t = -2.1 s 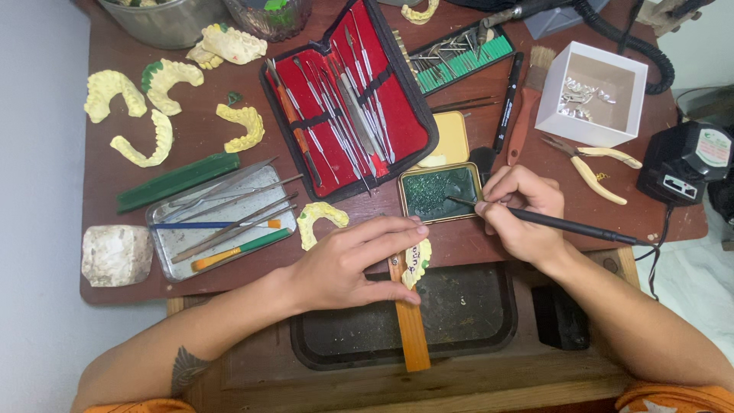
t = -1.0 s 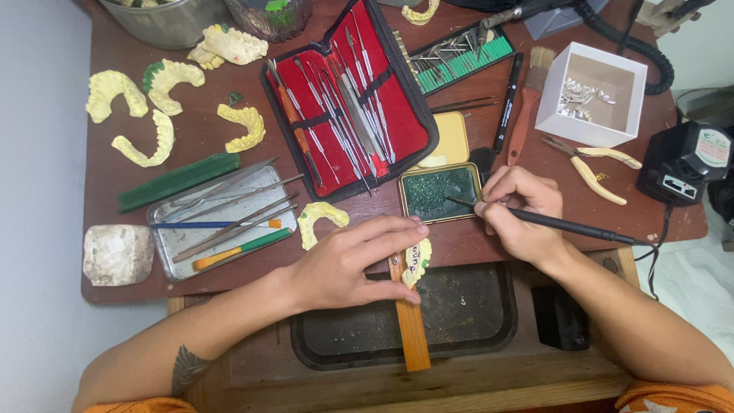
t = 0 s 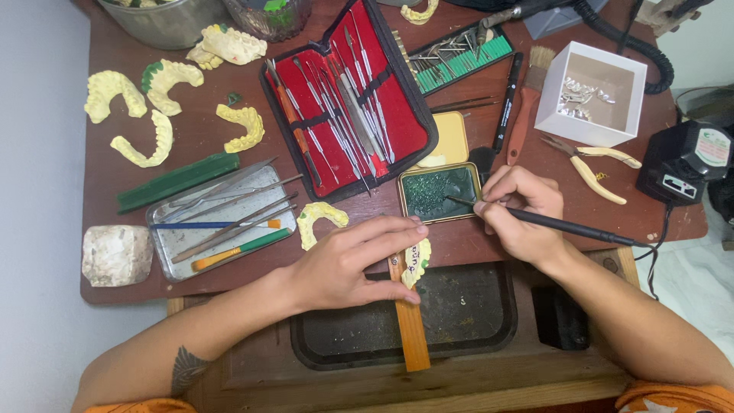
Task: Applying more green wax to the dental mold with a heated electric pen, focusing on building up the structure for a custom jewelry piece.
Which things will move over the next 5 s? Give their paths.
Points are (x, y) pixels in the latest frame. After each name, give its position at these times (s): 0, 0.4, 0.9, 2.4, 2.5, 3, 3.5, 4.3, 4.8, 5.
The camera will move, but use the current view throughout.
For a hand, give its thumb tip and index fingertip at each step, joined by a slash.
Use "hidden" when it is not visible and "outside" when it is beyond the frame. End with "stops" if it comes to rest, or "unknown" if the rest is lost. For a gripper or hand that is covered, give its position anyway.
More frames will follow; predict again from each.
black electric wax pen: (547, 221) (547, 221) (547, 221) (512, 240) stops
right hand: (475, 199)/(487, 208) (474, 200)/(486, 207) (475, 200)/(486, 207) (471, 257)/(477, 239) stops

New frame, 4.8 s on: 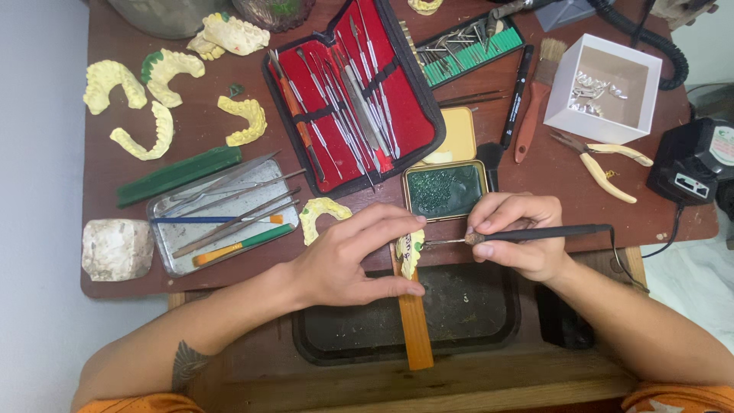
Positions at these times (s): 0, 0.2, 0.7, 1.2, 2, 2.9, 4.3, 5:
black electric wax pen: (521, 234) (520, 234) (521, 235) (522, 234) (521, 236) (521, 235) (550, 212) (551, 212)
right hand: (476, 250)/(480, 234) (476, 251)/(482, 233) (477, 250)/(483, 232) (476, 251)/(482, 233) (477, 250)/(483, 234) (476, 251)/(482, 233) (481, 198)/(493, 196) (482, 199)/(493, 201)

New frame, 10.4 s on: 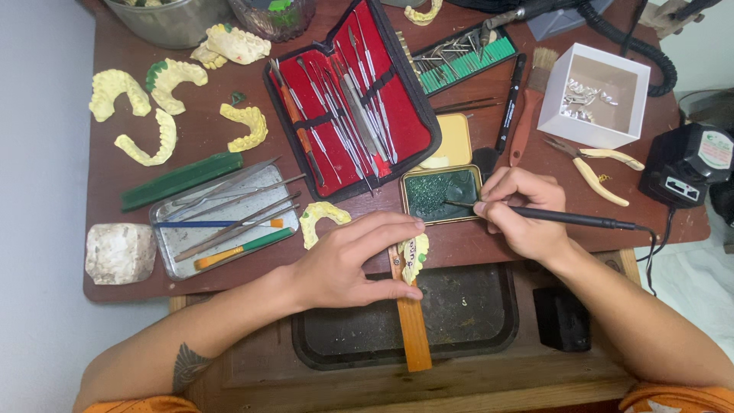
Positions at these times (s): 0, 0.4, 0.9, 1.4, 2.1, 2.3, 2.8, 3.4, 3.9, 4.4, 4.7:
right hand: (475, 202)/(485, 208) (475, 202)/(486, 207) (476, 201)/(486, 207) (475, 200)/(485, 206) (476, 200)/(485, 206) (474, 201)/(485, 205) (475, 202)/(484, 206) (476, 201)/(486, 207) (475, 201)/(485, 207) (477, 202)/(486, 207) (492, 203)/(503, 200)

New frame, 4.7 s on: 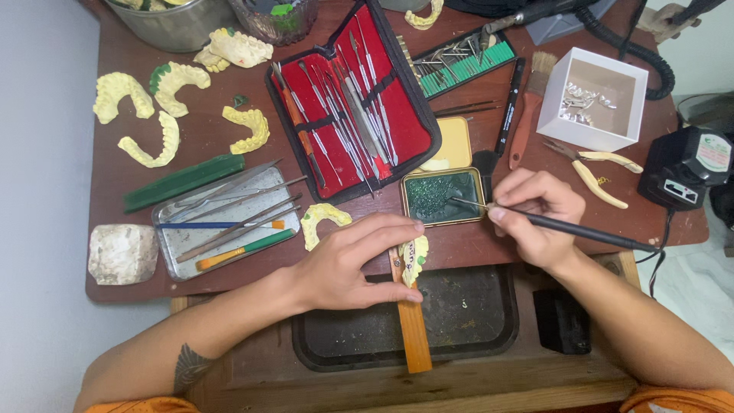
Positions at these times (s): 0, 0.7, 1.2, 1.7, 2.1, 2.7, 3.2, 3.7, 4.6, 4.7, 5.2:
black electric wax pen: (553, 224) (514, 242) stops
right hand: (492, 205)/(502, 203) (479, 260)/(486, 242) (471, 263)/(480, 247) stops

